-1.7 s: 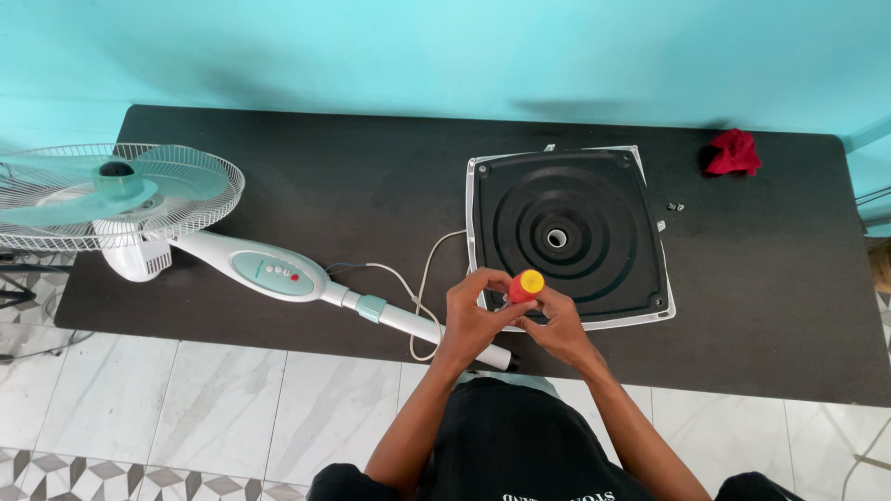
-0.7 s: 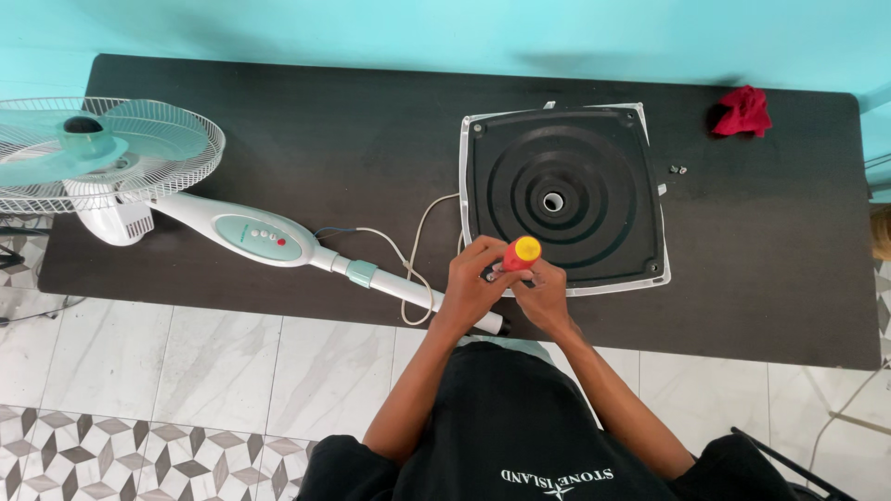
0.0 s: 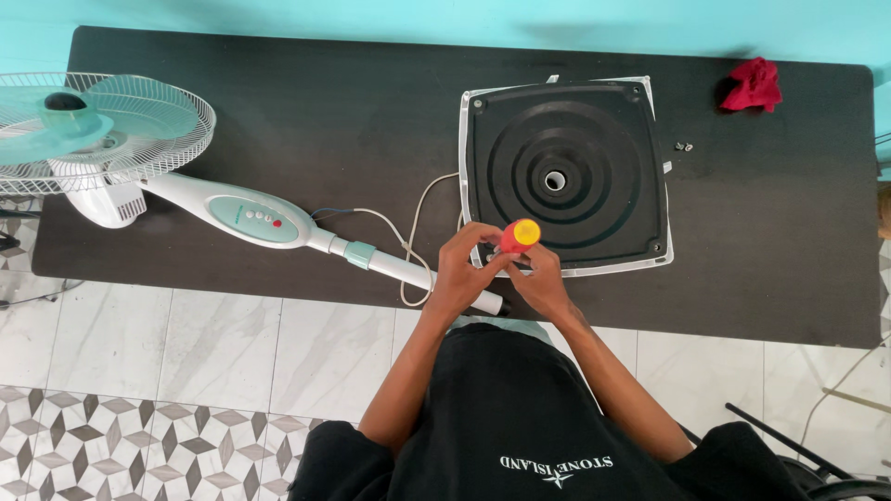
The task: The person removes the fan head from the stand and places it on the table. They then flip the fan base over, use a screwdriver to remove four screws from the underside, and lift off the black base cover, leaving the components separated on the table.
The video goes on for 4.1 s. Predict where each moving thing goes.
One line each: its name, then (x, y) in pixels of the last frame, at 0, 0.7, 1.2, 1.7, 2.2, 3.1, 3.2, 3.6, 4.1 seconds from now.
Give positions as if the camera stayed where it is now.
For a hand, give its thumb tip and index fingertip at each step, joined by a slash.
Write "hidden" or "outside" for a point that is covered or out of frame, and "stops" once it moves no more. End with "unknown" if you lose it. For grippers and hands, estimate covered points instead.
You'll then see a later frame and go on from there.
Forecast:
red and yellow screwdriver: (517, 238) (511, 241) (512, 258) (471, 247) (430, 228) (606, 164) (620, 163) (634, 171) (631, 162)
small metal screw: (490, 262) (490, 262) (490, 262) (501, 261) (514, 252) (671, 208) (682, 202) (687, 157) (706, 144)
left hand: (510, 254)/(502, 233) (513, 257)/(505, 243) (522, 258)/(519, 246) (508, 253)/(505, 247) (479, 237)/(484, 237) (617, 178)/(618, 196) (630, 175)/(630, 194) (647, 179)/(646, 196) (643, 175)/(639, 190)
right hand: (501, 260)/(502, 245) (498, 276)/(501, 251) (506, 267)/(503, 252) (502, 266)/(499, 257) (512, 255)/(513, 248) (662, 200)/(663, 199) (669, 192)/(670, 192) (677, 168)/(678, 163) (688, 159)/(697, 151)

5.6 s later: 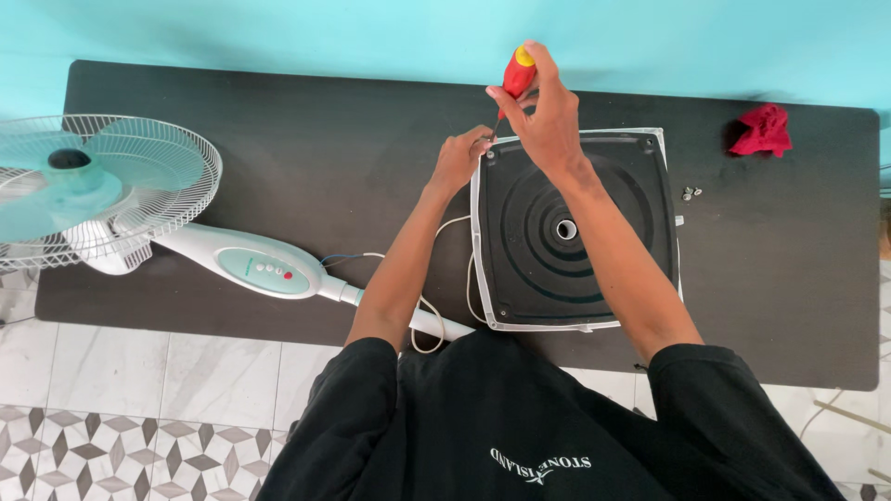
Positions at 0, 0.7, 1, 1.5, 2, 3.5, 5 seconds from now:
left hand: (487, 142)/(492, 135) (487, 152)/(494, 141) (496, 153)/(498, 146) (497, 151)/(498, 143) (498, 149)/(499, 139) (515, 112)/(513, 80) (513, 125)/(508, 98)
right hand: (491, 92)/(530, 42) (487, 86)/(526, 37) (486, 82)/(525, 38) (493, 72)/(539, 31) (495, 73)/(536, 27) (526, 81)/(500, 62) (493, 101)/(492, 70)

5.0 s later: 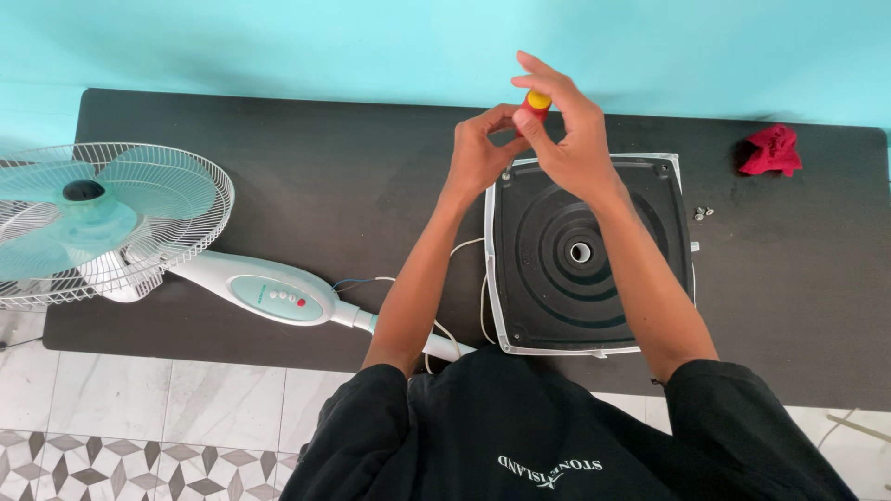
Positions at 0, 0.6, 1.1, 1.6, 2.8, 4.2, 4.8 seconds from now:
red and yellow screwdriver: (532, 114) (534, 115) (550, 119) (539, 113) (533, 114) (530, 132) (536, 141)
left hand: (533, 137)/(529, 110) (531, 143)/(535, 124) (537, 144)/(527, 134) (532, 147)/(518, 143) (528, 150)/(526, 133) (524, 165)/(529, 146) (539, 169)/(517, 163)
right hand: (519, 116)/(519, 84) (548, 88)/(546, 70) (528, 106)/(547, 72) (520, 110)/(551, 67) (535, 119)/(531, 97) (510, 193)/(512, 183) (511, 190)/(512, 178)

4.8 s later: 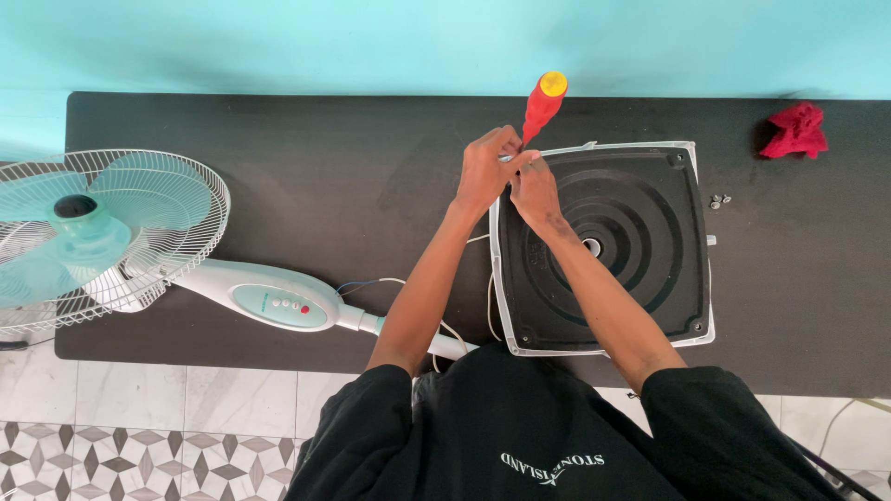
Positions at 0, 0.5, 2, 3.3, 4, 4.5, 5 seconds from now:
red and yellow screwdriver: (536, 121) (524, 111) (565, 223) (745, 202) (733, 213) (759, 228) (759, 228)
black base cover: (597, 248) (597, 248) (597, 248) (597, 248) (597, 248) (597, 248) (621, 207)
white fan base shell: (599, 249) (599, 249) (599, 249) (599, 249) (599, 249) (599, 249) (624, 205)
small metal screw: hidden hidden (665, 204) hidden (712, 166) stops
left hand: (539, 153)/(515, 148) (535, 150)/(518, 140) (603, 226)/(598, 221) (734, 257)/(717, 247) (698, 237)/(691, 236) (533, 219)/(515, 202) (505, 206)/(480, 192)
right hand: (512, 173)/(512, 160) (514, 175)/(517, 163) (672, 208)/(677, 201) (730, 208)/(719, 197) (705, 212)/(717, 203) (693, 198)/(698, 185) (646, 192)/(676, 167)

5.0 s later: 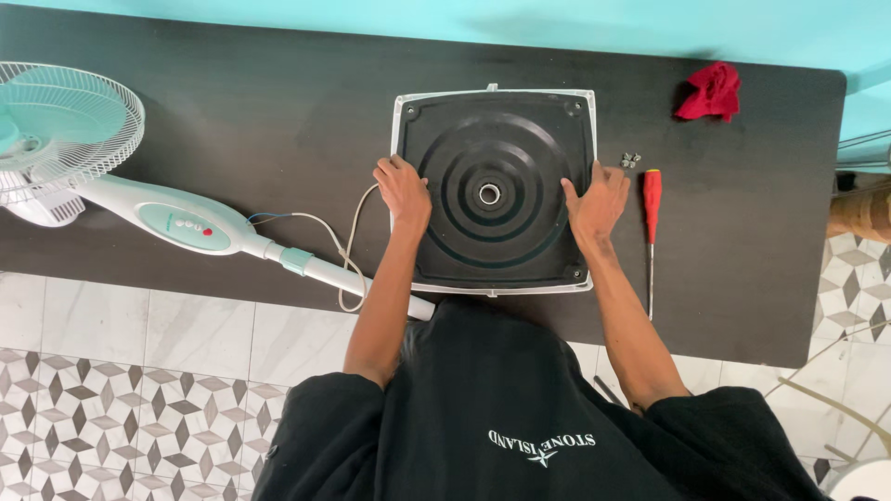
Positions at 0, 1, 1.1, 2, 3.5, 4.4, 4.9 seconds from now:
black base cover: (490, 193) (497, 203) (493, 203) (490, 221) (484, 227) stops
white fan base shell: (491, 192) (497, 200) (495, 198) (486, 217) (464, 226) (449, 227) (449, 219)
left hand: (425, 179)/(398, 161) (429, 183)/(407, 167) (426, 181)/(406, 163) (439, 181)/(415, 154) (473, 141)/(447, 131) (485, 149)/(445, 129) (469, 148)/(450, 128)
right hand: (564, 183)/(595, 162) (570, 197)/(606, 196) (570, 200)/(608, 199) (483, 138)/(489, 114) (474, 101)/(486, 111) stops

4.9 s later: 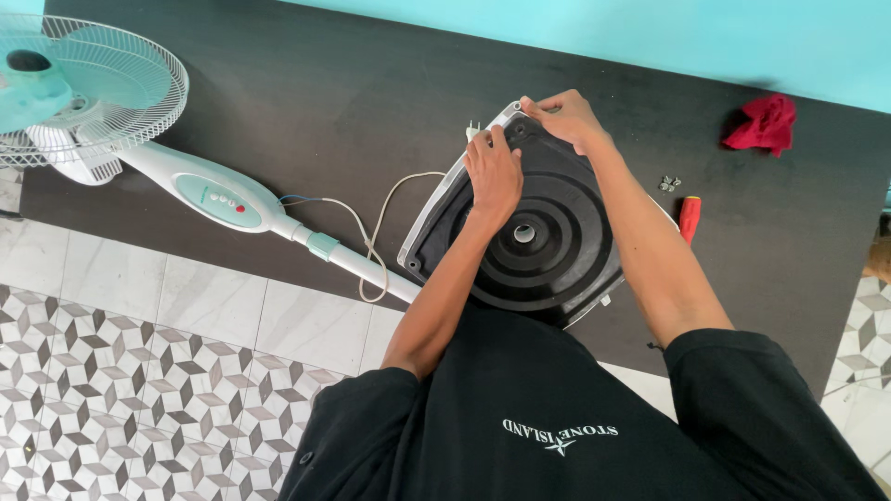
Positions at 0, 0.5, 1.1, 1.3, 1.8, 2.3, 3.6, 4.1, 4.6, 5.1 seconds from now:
black base cover: (525, 231) (531, 238) (531, 235) (531, 236) (532, 222) (527, 224) (546, 250) (494, 269) (294, 245) (256, 132)
white fan base shell: (525, 228) (531, 230) (553, 214) (559, 216) (571, 198) stops
left hand: (517, 154)/(500, 134) (535, 157)/(509, 141) (493, 146)/(487, 149) (490, 145)/(483, 148) (483, 136)/(477, 140) (453, 177)/(446, 151) (429, 209)/(425, 196) (364, 239)/(371, 229) (149, 203)/(169, 196) (150, 127)/(137, 103)
right hand: (520, 104)/(530, 116) (528, 113)/(541, 117) (639, 194)/(643, 188) (619, 187)/(628, 178) (643, 185)/(648, 182) (638, 177)/(641, 179) (677, 166)/(680, 163) (590, 218)/(613, 186) (393, 232)/(422, 203) (326, 138)/(344, 134)

